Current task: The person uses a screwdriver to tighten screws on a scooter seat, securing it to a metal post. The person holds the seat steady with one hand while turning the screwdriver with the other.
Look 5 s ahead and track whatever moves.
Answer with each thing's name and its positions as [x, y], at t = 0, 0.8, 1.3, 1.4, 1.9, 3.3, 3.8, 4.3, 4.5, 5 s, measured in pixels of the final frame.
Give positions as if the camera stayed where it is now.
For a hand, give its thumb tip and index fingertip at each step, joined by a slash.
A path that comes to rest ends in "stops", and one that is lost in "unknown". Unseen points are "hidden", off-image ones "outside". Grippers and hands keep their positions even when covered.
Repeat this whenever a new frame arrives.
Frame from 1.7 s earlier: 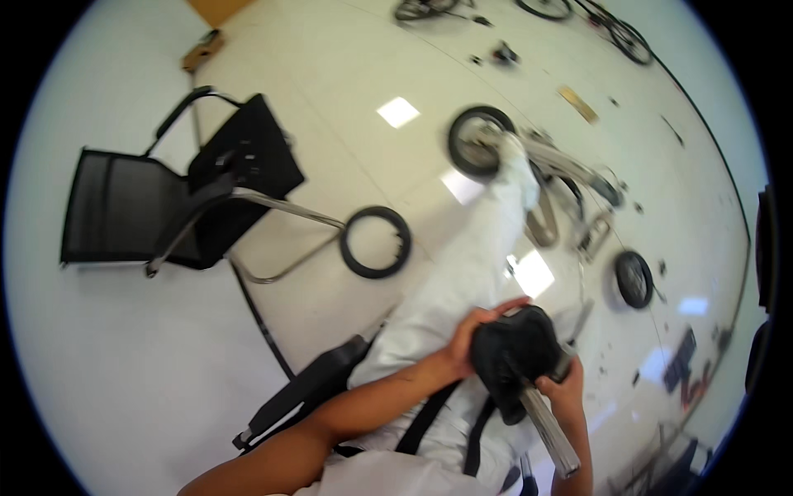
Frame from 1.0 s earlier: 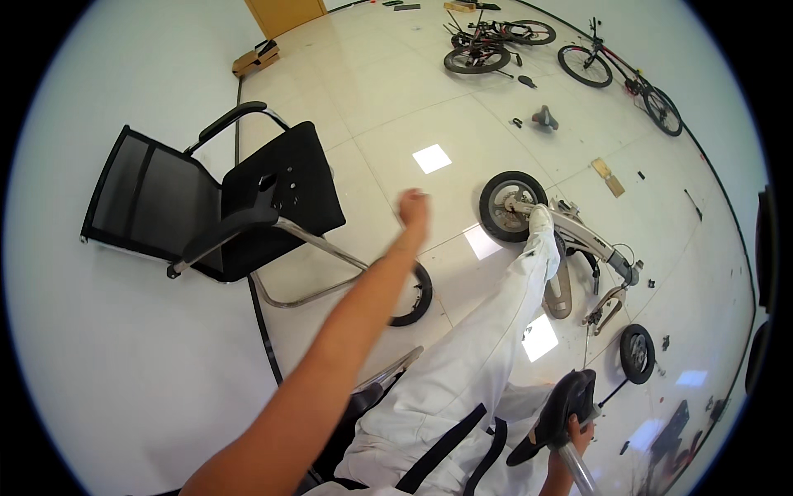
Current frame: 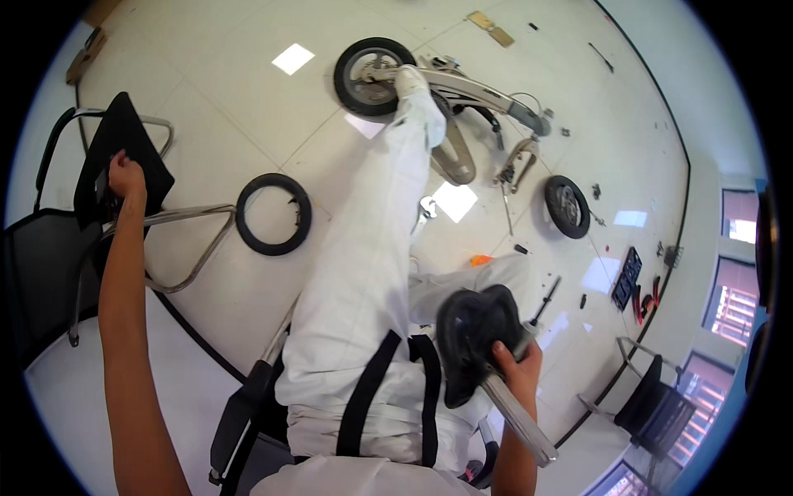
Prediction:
black scooter seat with metal post: [480, 341] [402, 356] [405, 356] [403, 353] [407, 348] stops
grey-handled screwdriver: [528, 332] [457, 342] [451, 336] [453, 336] [457, 333] [460, 333] [487, 402] [484, 421] [482, 418] [474, 413]
left hand: [131, 156]/[127, 151] [406, 274]/[416, 257] [366, 361]/[368, 348] [357, 361]/[357, 349] [375, 380]/[380, 369] [374, 377]/[384, 368] [378, 377]/[388, 368] [382, 378]/[394, 368] stops
right hand: [494, 344]/[502, 334] [428, 359]/[443, 344] [423, 355]/[438, 342] [425, 353]/[439, 340] [428, 351]/[440, 339] [439, 351]/[446, 340] [496, 419]/[506, 392] [487, 430]/[511, 406] [491, 421]/[511, 409] [479, 415]/[498, 406]

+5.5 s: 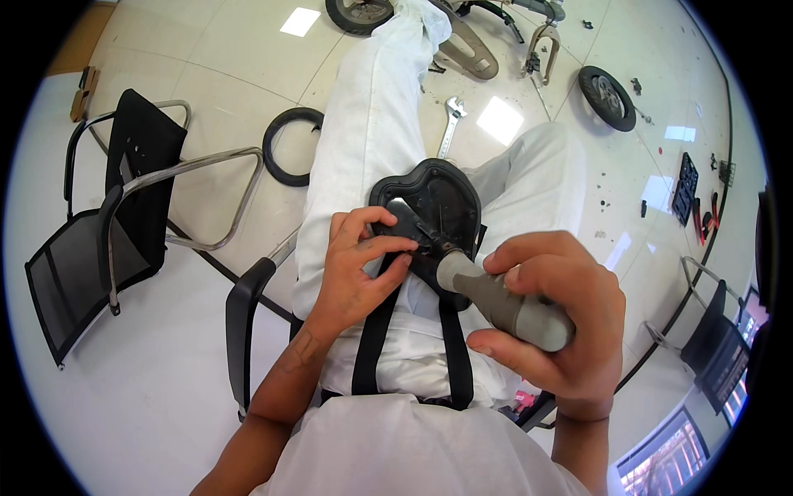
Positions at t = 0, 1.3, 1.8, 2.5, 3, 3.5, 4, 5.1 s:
right hand: [487, 333]/[509, 285] [459, 361]/[529, 301] [495, 345]/[534, 303] [499, 351]/[538, 288] [502, 349]/[523, 295] [495, 337]/[510, 290] [483, 361]/[514, 300] [475, 348]/[513, 291]

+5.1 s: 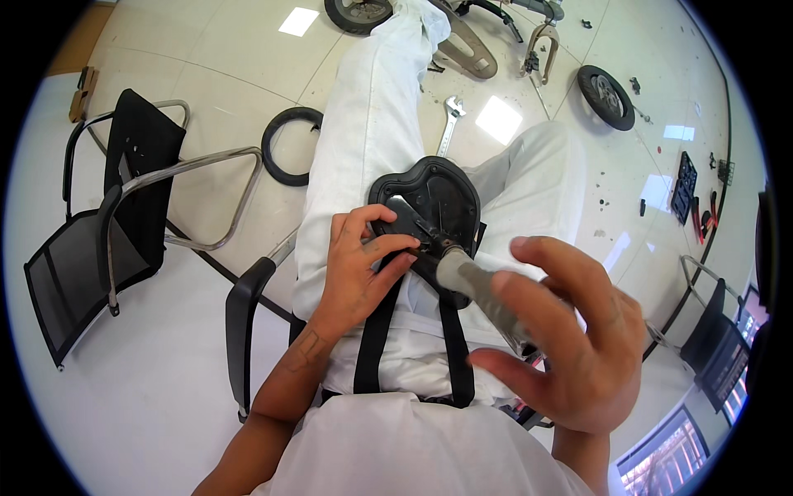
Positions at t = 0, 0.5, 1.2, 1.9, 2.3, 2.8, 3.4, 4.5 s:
grey-handled screwdriver: [477, 286] [479, 283] [474, 301] [468, 299] [477, 309] [482, 305] [488, 288] [480, 295]
right hand: [474, 346]/[512, 289] [491, 346]/[517, 282] [480, 371]/[516, 321] [506, 361]/[513, 322] [476, 365]/[557, 321] [477, 375]/[546, 320] [498, 345]/[537, 283] [482, 365]/[541, 300]

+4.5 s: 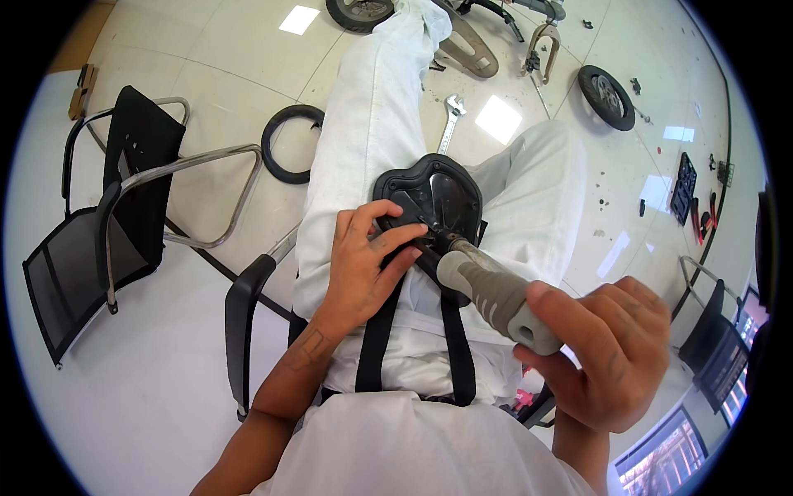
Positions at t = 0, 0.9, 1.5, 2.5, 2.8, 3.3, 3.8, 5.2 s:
grey-handled screwdriver: [486, 291] [489, 302] [487, 302] [492, 278] [503, 268] [516, 268] [510, 245] [499, 241]
right hand: [487, 363]/[548, 297] [485, 367]/[560, 315] [476, 370]/[556, 315] [512, 349]/[542, 297] [505, 327]/[573, 270] [531, 330]/[549, 290] [541, 280]/[545, 234] [551, 268]/[550, 252]

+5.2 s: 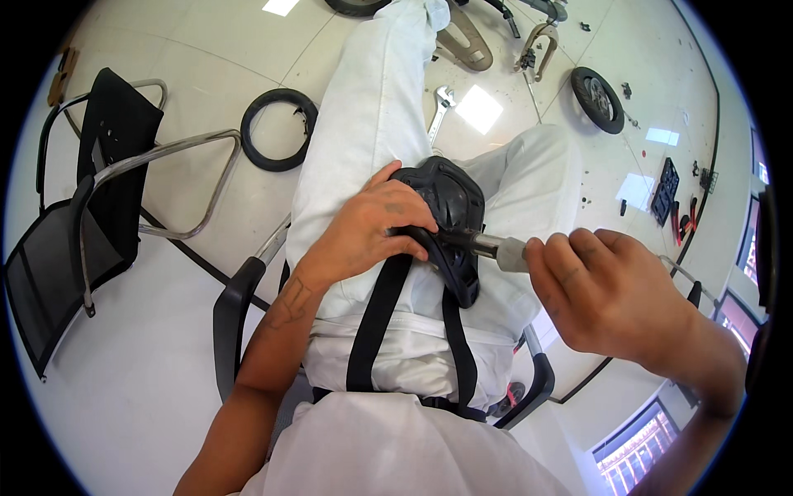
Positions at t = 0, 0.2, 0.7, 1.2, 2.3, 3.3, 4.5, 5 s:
black scooter seat with metal post: [442, 223] [443, 222] [447, 222] [445, 225] [447, 225] [442, 222] [464, 242] [440, 225]
grey-handled screwdriver: [511, 254] [516, 253] [518, 246] [530, 242] [517, 256] [520, 258] [524, 353] [507, 343]
left hand: [421, 261]/[431, 231] [421, 261]/[429, 232] [428, 260]/[434, 228] [420, 259]/[427, 230] [420, 260]/[427, 231] [417, 260]/[422, 232] [445, 245]/[441, 180] [407, 253]/[399, 177]
right hand: [560, 284]/[561, 269] [542, 265]/[552, 267] [580, 287]/[556, 254] [545, 234]/[546, 230] [559, 290]/[548, 258] [537, 277]/[543, 242] [551, 376]/[539, 375] [532, 366]/[519, 361]

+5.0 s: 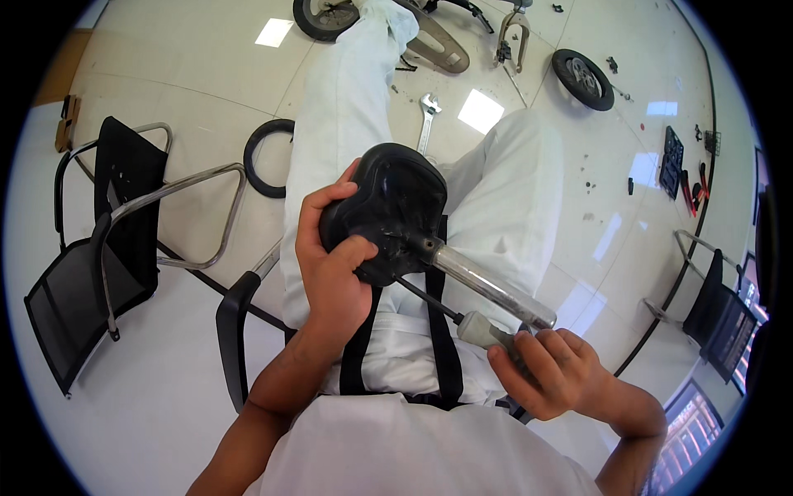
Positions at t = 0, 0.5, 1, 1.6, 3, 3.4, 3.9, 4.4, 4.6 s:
black scooter seat with metal post: [394, 221] [399, 222] [397, 219] [410, 208] [365, 185] stops
grey-handled screwdriver: [483, 332] [488, 334] [479, 324] [477, 317] [437, 280] [439, 280] [439, 276] [450, 276] [449, 275]
left hand: [366, 251]/[350, 183] [374, 261]/[354, 195] [373, 257]/[351, 191] [387, 252]/[381, 200] [336, 217]/[305, 167] [340, 214]/[309, 163] stops
right hand: [516, 355]/[495, 350] [499, 363]/[503, 334] [497, 346]/[494, 328] [480, 341]/[483, 316] [452, 319]/[450, 282] [473, 318]/[447, 290] [458, 310]/[447, 279] [464, 300]/[467, 272] [468, 301]/[472, 273]

